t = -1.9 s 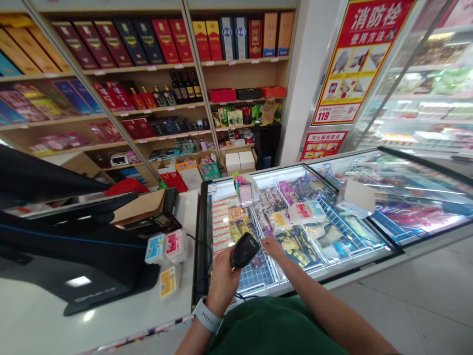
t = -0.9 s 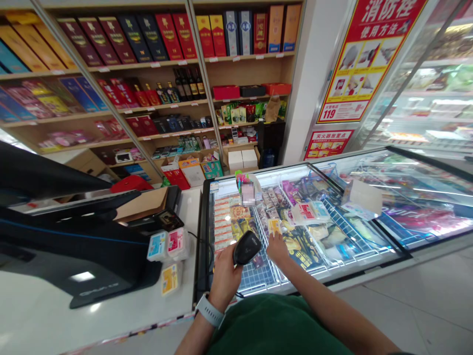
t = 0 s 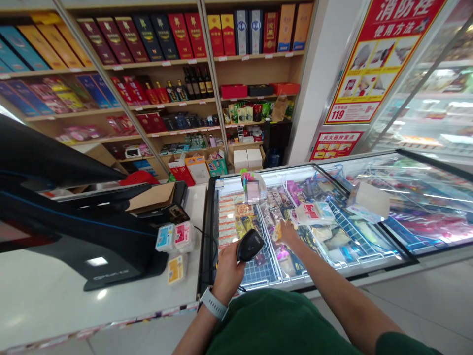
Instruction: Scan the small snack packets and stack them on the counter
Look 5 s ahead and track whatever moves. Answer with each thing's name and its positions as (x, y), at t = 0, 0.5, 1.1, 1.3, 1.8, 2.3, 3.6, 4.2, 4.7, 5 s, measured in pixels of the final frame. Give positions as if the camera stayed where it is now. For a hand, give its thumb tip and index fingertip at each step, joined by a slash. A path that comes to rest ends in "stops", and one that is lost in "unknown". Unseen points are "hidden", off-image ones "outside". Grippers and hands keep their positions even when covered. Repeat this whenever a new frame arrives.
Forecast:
small clear packet with yellow label: (278, 232) (280, 235) (282, 238) (283, 231) (283, 231) (283, 232) (277, 214) stops
left hand: (240, 261)/(246, 242) (241, 261)/(247, 243) (241, 264)/(247, 246) (241, 265)/(247, 246) (241, 267)/(247, 249) (241, 268)/(247, 250) (243, 253)/(249, 237) stops
right hand: (278, 244)/(282, 221) (279, 243)/(285, 226) (286, 233)/(288, 231) (288, 230)/(289, 230) (291, 235)/(290, 230) (292, 239)/(291, 237) (286, 220)/(287, 221) stops

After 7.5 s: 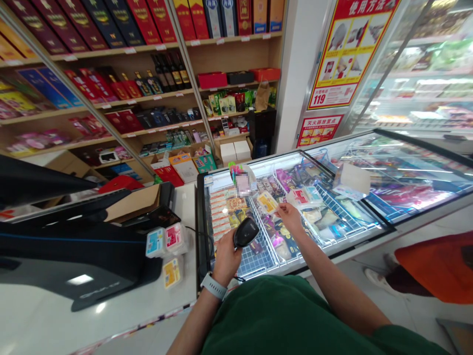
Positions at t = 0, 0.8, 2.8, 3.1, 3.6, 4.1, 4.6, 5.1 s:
black handheld barcode scanner: (245, 232) (245, 234) (201, 271) (201, 271) (213, 262) (238, 248) (254, 242) (255, 237)
small clear packet with yellow label: (267, 202) (266, 203) (166, 270) stops
left hand: (237, 247)/(241, 230) (237, 248)/(242, 231) (195, 294)/(197, 267) (194, 292)/(196, 265) (208, 276)/(206, 258) (233, 259)/(233, 243) (249, 253)/(248, 238) (250, 246)/(249, 232)

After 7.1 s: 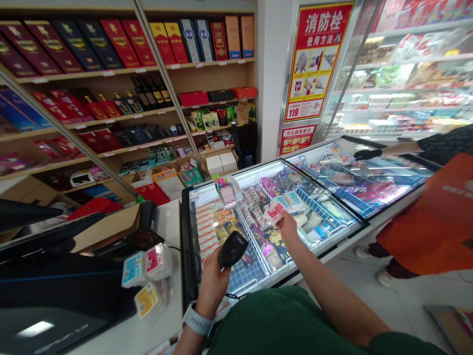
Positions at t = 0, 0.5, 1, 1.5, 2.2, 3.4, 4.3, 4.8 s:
small clear packet with red label: (275, 212) (263, 216) (257, 222) (256, 216) stops
right hand: (282, 211)/(281, 213) (264, 224)/(265, 221) (262, 224)/(264, 226) (263, 225)/(263, 221) (267, 221)/(267, 217) stops

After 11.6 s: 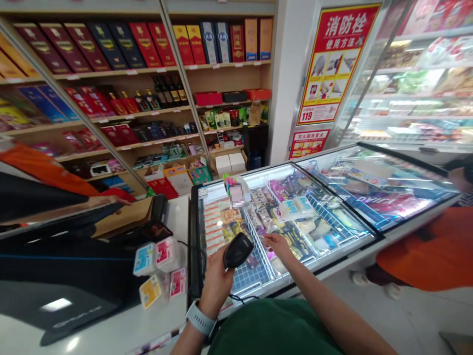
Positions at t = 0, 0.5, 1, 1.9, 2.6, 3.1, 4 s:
small clear packet with blue label: (290, 208) (290, 208) (290, 208) (288, 209) (286, 213) (277, 215) (267, 212)
right hand: (264, 240)/(264, 239) (275, 226)/(279, 231) unknown

